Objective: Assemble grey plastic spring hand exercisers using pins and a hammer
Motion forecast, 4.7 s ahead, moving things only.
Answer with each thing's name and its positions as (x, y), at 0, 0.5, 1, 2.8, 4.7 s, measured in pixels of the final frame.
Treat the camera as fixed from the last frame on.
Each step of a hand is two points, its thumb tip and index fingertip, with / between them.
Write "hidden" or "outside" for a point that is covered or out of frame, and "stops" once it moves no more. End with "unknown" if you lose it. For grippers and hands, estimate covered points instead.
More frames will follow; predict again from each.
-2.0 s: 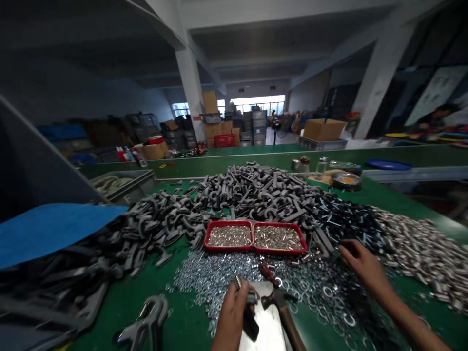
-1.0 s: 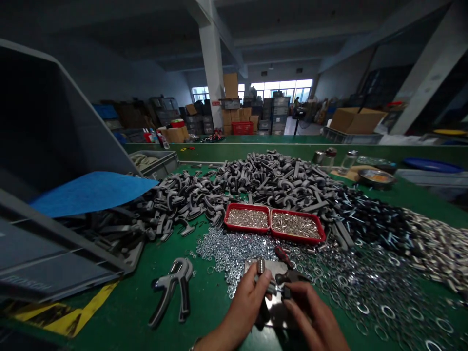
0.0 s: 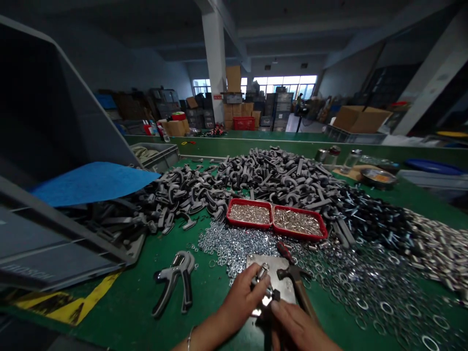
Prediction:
grey exerciser handle with spring: (264, 294) (260, 293) (257, 294) (252, 295) (245, 293)
adjusting screw with black knob: (274, 294) (268, 292) (264, 293) (257, 289) (258, 293)
left hand: (268, 278)/(265, 286) (263, 271)/(262, 275) (261, 276)/(258, 284) (250, 271)/(250, 277) (245, 273)/(249, 282)
right hand: (271, 299)/(264, 320) (265, 297)/(266, 308) (267, 292)/(267, 310) (258, 284)/(251, 310) (262, 298)/(264, 299)

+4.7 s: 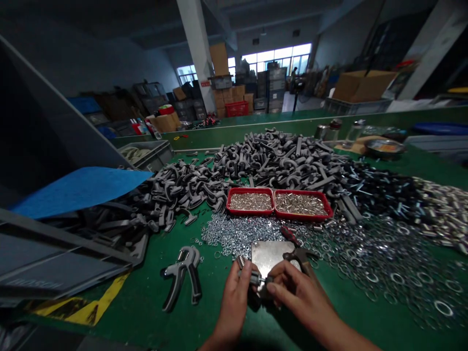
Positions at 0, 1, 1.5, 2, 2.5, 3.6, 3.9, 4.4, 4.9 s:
grey exerciser handle with spring: (254, 282) hidden hidden hidden (281, 276) (277, 292) (271, 286) (273, 287) (272, 293)
adjusting screw with black knob: (267, 281) (385, 175) hidden hidden hidden hidden hidden hidden hidden
adjusting screw with black knob: hidden hidden hidden (390, 208) (297, 280) (287, 290) (285, 291) (285, 284) (283, 291)
right hand: (271, 285)/(274, 286) (388, 171)/(383, 174) (381, 215)/(383, 211) (381, 208)/(381, 204) (311, 289)/(303, 280) (287, 289)/(276, 301) (281, 305)/(282, 295) (283, 276)/(280, 306) (280, 284)/(275, 314)

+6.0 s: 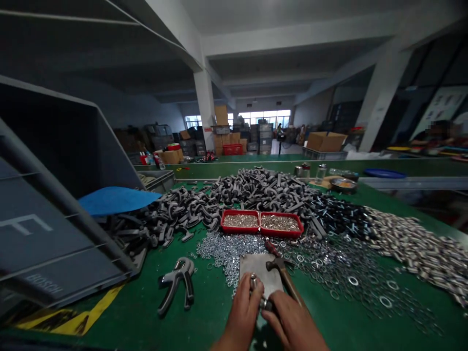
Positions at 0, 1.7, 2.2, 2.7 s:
grey exerciser handle with spring: (260, 303) (258, 276) stops
adjusting screw with black knob: (268, 305) (259, 285) stops
left hand: (259, 286)/(262, 286) (275, 223)/(273, 221) (273, 221)/(270, 218) (262, 242)/(262, 246)

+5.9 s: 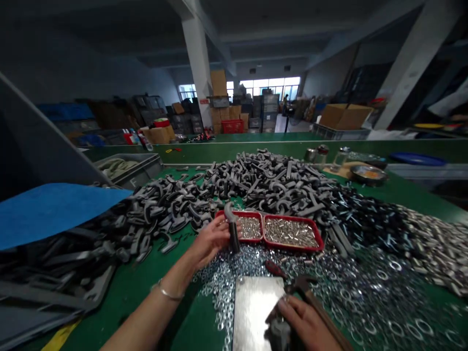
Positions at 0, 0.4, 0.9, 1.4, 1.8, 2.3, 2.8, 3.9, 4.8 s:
grey exerciser handle with spring: hidden outside outside outside outside (259, 323) (259, 323) (269, 325) (271, 325)
grey hooked exerciser handle: (233, 229) outside (257, 350) outside outside (253, 297) (253, 297) (270, 294) (259, 287)
adjusting screw with black knob: outside outside outside outside outside outside outside (277, 347) (277, 343)
left hand: (234, 232)/(233, 218) (250, 326)/(256, 332) outside outside outside (274, 283)/(267, 279) unknown

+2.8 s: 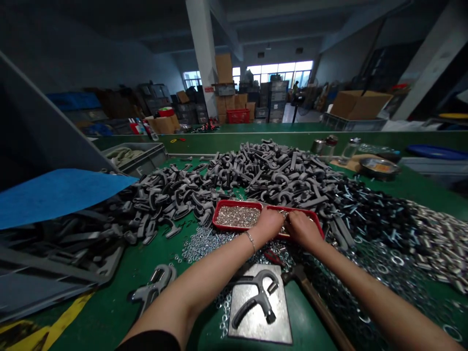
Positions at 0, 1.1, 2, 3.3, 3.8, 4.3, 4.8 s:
grey exerciser handle with spring: (255, 303) (265, 306) (267, 306) (255, 309) (251, 302) stops
grey hooked exerciser handle: (251, 280) (268, 279) (257, 272) (277, 308) (272, 307) (271, 312) (271, 306)
small red-handled tool: (273, 257) (273, 257) (273, 257) (271, 256) (283, 261) (276, 268) (273, 240)
adjusting screw with black knob: (271, 318) (271, 318) (273, 316) (241, 293) hidden hidden hidden
right hand: (289, 221)/(289, 221) (292, 220)/(291, 219) (279, 273)/(281, 277) (275, 260)/(279, 264) (277, 264)/(276, 266) (266, 275)/(268, 276) (270, 243)/(271, 252)

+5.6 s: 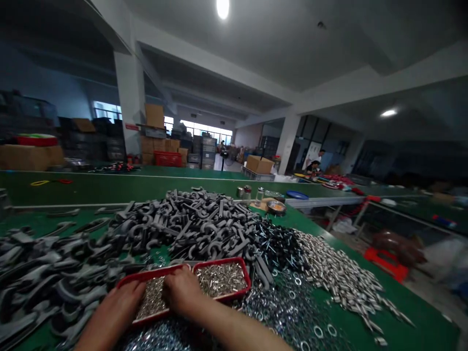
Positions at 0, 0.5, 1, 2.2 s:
left hand: (133, 301)/(148, 291) outside/(131, 343) outside outside
right hand: (165, 293)/(169, 289) (161, 287)/(165, 279) outside outside

